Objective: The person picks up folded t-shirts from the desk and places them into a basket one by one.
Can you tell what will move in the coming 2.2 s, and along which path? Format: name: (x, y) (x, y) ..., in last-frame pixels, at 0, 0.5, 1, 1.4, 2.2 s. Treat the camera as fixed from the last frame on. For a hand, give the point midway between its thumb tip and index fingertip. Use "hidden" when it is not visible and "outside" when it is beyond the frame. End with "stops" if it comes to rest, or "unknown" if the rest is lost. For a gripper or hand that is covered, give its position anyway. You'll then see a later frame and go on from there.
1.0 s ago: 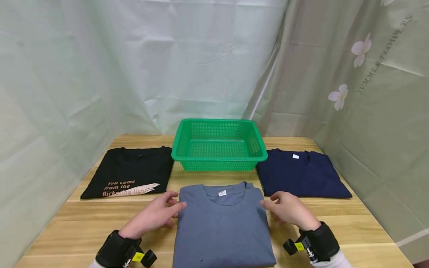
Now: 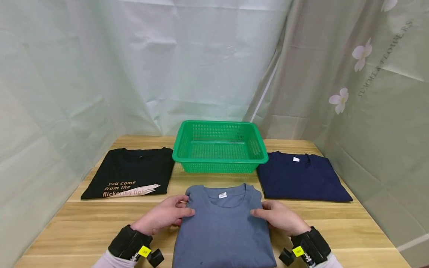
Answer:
folded gray-blue t-shirt: (224, 226) (225, 225) (225, 220) (224, 214) (224, 186)
left hand: (185, 206) (183, 206) (182, 197) (180, 190) (179, 164)
right hand: (245, 213) (249, 208) (252, 201) (253, 195) (251, 170)

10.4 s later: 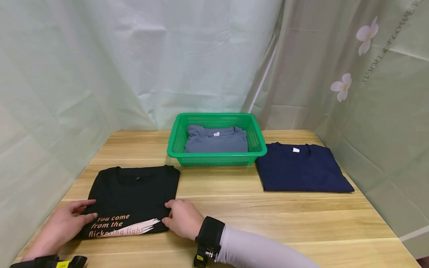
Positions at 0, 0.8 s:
left hand: (87, 207) (83, 191)
right hand: (156, 213) (161, 191)

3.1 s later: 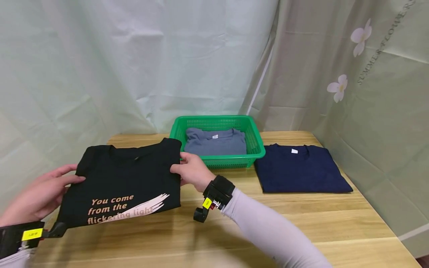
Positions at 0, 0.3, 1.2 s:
folded black printed t-shirt: (125, 183) (140, 177) (178, 166)
left hand: (77, 169) (93, 166) (134, 156)
right hand: (160, 163) (173, 159) (207, 150)

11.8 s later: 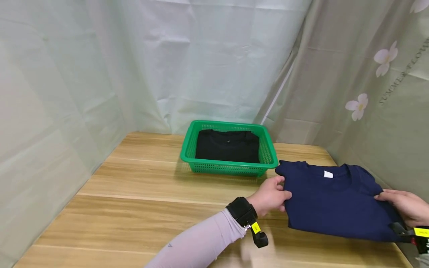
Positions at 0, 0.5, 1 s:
folded navy t-shirt: (334, 201) (324, 189) (302, 180)
left hand: (282, 186) (272, 175) (249, 163)
right hand: (372, 193) (359, 182) (335, 173)

